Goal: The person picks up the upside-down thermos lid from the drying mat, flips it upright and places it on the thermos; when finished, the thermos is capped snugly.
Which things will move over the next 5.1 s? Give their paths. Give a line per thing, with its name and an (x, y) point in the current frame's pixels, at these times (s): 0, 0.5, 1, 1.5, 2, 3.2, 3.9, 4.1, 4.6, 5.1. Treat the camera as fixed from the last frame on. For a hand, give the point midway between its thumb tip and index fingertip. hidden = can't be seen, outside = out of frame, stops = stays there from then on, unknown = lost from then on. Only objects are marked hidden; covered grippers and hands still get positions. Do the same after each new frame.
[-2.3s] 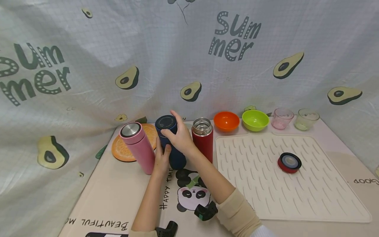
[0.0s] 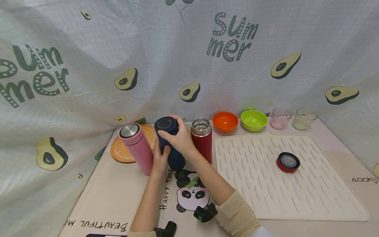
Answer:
left hand: (161, 136) (161, 136) (161, 136) (161, 136) (161, 136) (160, 137) (159, 137) (160, 137) (158, 141) (158, 158)
right hand: (163, 123) (163, 122) (163, 122) (162, 122) (160, 124) (160, 125) (159, 125) (162, 126) (181, 156) (232, 163)

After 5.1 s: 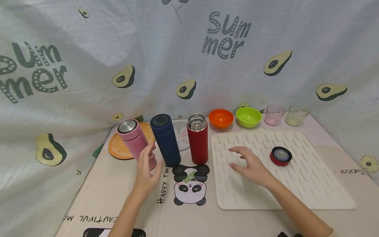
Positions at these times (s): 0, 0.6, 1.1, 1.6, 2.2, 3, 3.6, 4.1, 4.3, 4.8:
red thermos lid with steel top: (281, 156) (279, 154) (264, 151) (217, 160) (197, 161) (201, 158) (206, 141) (204, 118) (200, 116) (196, 116)
left hand: (155, 153) (168, 168) (176, 171) (200, 170) (197, 157) (197, 158) (190, 142) (194, 134) stops
right hand: (227, 157) (273, 151) (259, 150) (212, 159) (192, 161) (196, 157) (200, 141) (200, 117) (196, 115) (193, 114)

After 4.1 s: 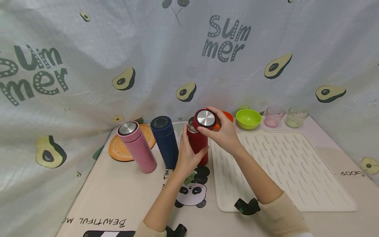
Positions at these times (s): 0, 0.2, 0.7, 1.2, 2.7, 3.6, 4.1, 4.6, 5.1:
red thermos lid with steel top: (205, 120) (200, 118) (197, 118) stops
right hand: (201, 119) (196, 117) stops

